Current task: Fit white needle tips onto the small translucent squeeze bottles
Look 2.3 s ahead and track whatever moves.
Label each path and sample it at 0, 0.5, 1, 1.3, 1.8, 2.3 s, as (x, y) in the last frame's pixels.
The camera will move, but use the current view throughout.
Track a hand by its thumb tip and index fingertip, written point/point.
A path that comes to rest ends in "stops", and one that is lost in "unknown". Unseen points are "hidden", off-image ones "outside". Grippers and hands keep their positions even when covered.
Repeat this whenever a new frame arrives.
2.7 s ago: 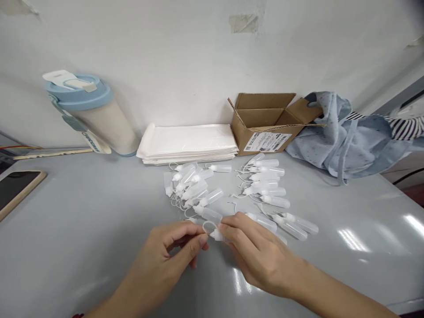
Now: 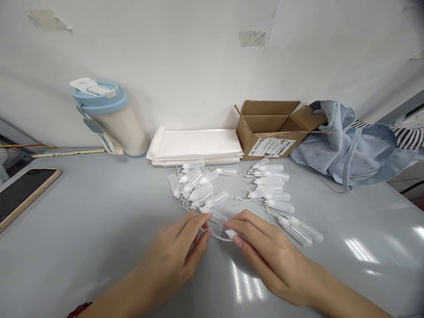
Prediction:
small translucent squeeze bottle with white tip: (238, 237) (239, 246) (240, 249) (242, 249) (242, 250) (242, 253)
left hand: (204, 232)/(214, 220) (211, 238)/(220, 245) (213, 243)/(222, 251) (214, 244)/(219, 256) (215, 247)/(221, 257) (217, 252)/(232, 255)

